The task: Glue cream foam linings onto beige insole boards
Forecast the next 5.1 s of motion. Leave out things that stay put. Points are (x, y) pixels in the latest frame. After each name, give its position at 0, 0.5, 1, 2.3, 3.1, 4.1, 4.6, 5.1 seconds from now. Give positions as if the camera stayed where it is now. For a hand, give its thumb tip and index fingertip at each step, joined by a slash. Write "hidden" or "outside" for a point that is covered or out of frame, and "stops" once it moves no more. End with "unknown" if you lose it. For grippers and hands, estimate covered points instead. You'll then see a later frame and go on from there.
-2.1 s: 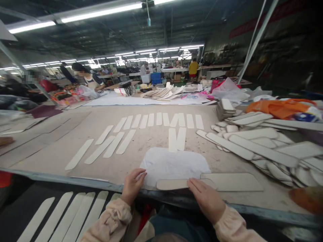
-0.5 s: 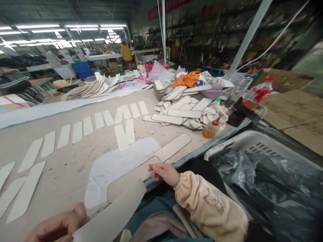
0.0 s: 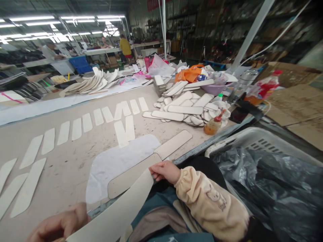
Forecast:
long cream foam lining: (117, 212) (130, 181) (137, 174) (139, 171) (138, 172) stops
right hand: (150, 168)/(150, 170) (156, 160)/(159, 159) (157, 157)/(158, 156) (158, 158)/(158, 158) (159, 157)/(157, 151) (158, 158)/(157, 150) (158, 156)/(158, 148) (122, 202)/(122, 178)

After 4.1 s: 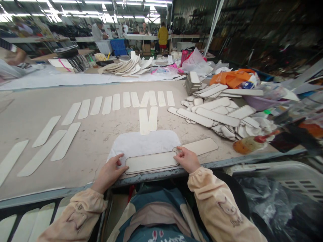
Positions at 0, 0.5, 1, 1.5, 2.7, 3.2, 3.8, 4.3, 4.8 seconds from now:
long beige insole board: (152, 163) (152, 163) (152, 163) (152, 163) (152, 163) (153, 164) (157, 165) (160, 162) hidden
long cream foam lining: (152, 161) (152, 162) (150, 161) (150, 161) (150, 161) (151, 161) (154, 161) (158, 159) hidden
left hand: (126, 166)/(123, 156) (127, 166)/(123, 155) (128, 165)/(123, 155) (126, 165)/(123, 156) (131, 161)/(131, 153) (130, 161)/(127, 157) (128, 160)/(128, 156) (127, 160)/(126, 155) (135, 164)/(133, 162)
right hand: (176, 157)/(177, 148) (178, 155)/(179, 147) (137, 185)/(141, 163) (166, 170)/(168, 154) (165, 171)/(168, 154) (176, 158)/(177, 148) (185, 154)/(182, 158) (185, 151)/(185, 158) (190, 150)/(188, 138)

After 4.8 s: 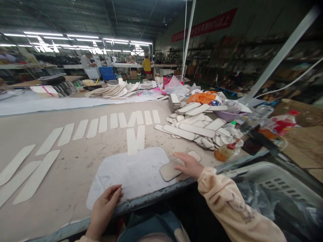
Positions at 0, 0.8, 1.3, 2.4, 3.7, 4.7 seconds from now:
short beige insole board: (180, 165) (157, 180) stops
short cream foam lining: (141, 137) (141, 137) (139, 137) (150, 131) (166, 168) (157, 177)
left hand: (122, 189)/(120, 188) (129, 167)/(131, 163) (137, 160)/(136, 154) (134, 159)/(135, 155) (137, 178)/(139, 178) (135, 181)/(133, 187)
right hand: (176, 165)/(174, 154) (150, 164)/(148, 161) (142, 149)/(141, 151) (157, 131)/(158, 134) (192, 166)/(188, 168) (185, 174)/(184, 177)

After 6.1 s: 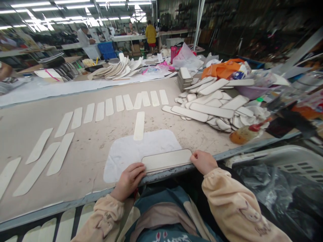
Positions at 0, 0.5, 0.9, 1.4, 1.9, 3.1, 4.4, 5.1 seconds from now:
short beige insole board: (168, 161) (168, 161) (168, 161) (168, 161) (168, 161) (168, 161) (163, 161) (159, 164)
short cream foam lining: (168, 159) (167, 160) (165, 160) (166, 160) (167, 160) (167, 159) (162, 160) (159, 162)
left hand: (143, 174)/(146, 170) (143, 173)/(146, 171) (144, 174)/(146, 172) (144, 174)/(146, 172) (144, 174)/(146, 172) (147, 173)/(150, 164) (144, 163)/(143, 158) (135, 163)/(138, 161)
right hand: (194, 157)/(194, 160) (194, 157)/(194, 160) (195, 156)/(194, 159) (195, 156)/(194, 159) (198, 153)/(196, 156) (172, 174)/(175, 157) (187, 154)/(186, 148) (184, 156)/(182, 159)

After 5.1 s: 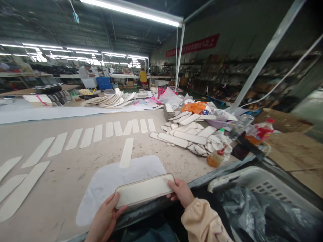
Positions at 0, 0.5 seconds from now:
short beige insole board: (145, 191) (168, 145)
short cream foam lining: (145, 190) (168, 143)
right hand: (169, 180)/(168, 184) (186, 142)/(187, 148)

